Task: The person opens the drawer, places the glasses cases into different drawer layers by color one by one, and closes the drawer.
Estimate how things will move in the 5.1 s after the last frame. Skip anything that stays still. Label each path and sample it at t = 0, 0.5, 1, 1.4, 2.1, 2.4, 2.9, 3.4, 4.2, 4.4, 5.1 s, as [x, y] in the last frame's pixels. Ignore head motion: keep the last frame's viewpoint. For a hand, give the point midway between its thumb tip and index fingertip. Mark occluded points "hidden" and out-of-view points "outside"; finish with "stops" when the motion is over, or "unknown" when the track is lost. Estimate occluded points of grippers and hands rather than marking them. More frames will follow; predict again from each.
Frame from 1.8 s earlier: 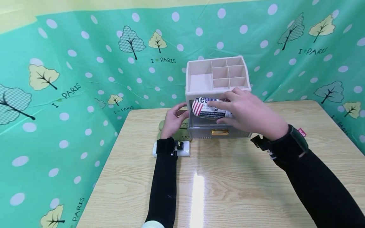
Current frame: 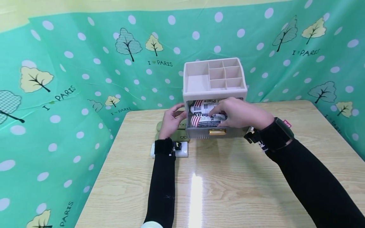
translucent grey drawer with gold handle: [218, 126] [218, 126] [218, 126] [218, 126] [217, 126] [217, 126] [217, 126] [216, 125] [216, 120] [216, 119] [216, 115]
right hand: [212, 123] [212, 123] [213, 119] [208, 133] [208, 137] [211, 137] [211, 136] [210, 134] [210, 125] [210, 124] [212, 118]

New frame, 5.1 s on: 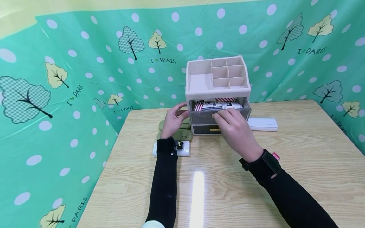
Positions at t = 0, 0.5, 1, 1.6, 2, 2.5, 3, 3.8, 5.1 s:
translucent grey drawer with gold handle: [220, 114] [219, 111] [218, 108] [218, 105] stops
right hand: [215, 116] [214, 112] [214, 109] [213, 105] [213, 104] [212, 106] [210, 116] stops

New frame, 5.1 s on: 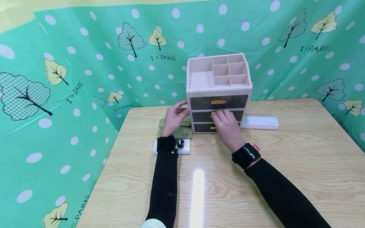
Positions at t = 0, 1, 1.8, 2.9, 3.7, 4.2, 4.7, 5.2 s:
translucent grey drawer with gold handle: [218, 117] [218, 119] [219, 122] [220, 127] stops
right hand: [213, 115] [214, 120] [214, 127] [215, 137] [216, 143] [217, 145] [213, 146] [216, 142]

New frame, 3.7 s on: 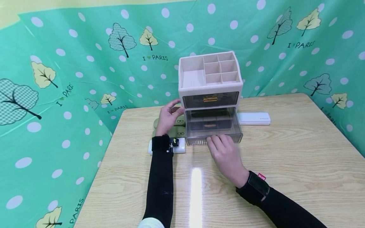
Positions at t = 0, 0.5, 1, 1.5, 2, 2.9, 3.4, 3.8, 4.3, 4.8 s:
right hand: [209, 140] [210, 142] [206, 143] [209, 139] [220, 126] [248, 107] [249, 107] [244, 114] [242, 117] [242, 121]

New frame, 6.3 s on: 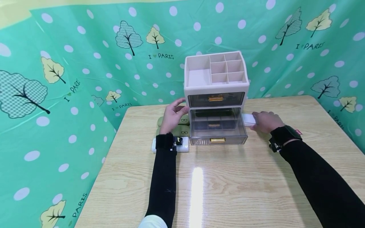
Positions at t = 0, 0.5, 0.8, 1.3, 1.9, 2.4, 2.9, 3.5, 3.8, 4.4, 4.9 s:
white rectangular glasses case: [259, 120] [261, 119] [261, 116] [267, 110] [271, 101] [277, 93] [270, 89] [245, 95] [232, 103] [216, 114] [212, 120]
right hand: [251, 121] [254, 120] [254, 116] [257, 107] [263, 100] [268, 89] [261, 83] [234, 93] [222, 102] [207, 116] [204, 121]

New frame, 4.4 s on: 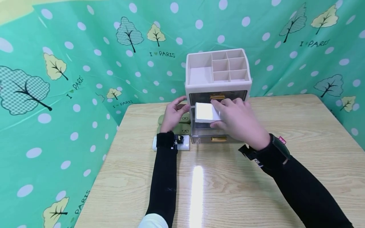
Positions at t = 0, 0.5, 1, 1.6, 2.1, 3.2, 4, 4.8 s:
white rectangular glasses case: [220, 113] [216, 119] [216, 122] [216, 125] [216, 125] [218, 118] [217, 115] [216, 115]
right hand: [210, 115] [207, 120] [206, 125] [207, 127] [220, 129] [222, 122] [222, 117] [216, 118]

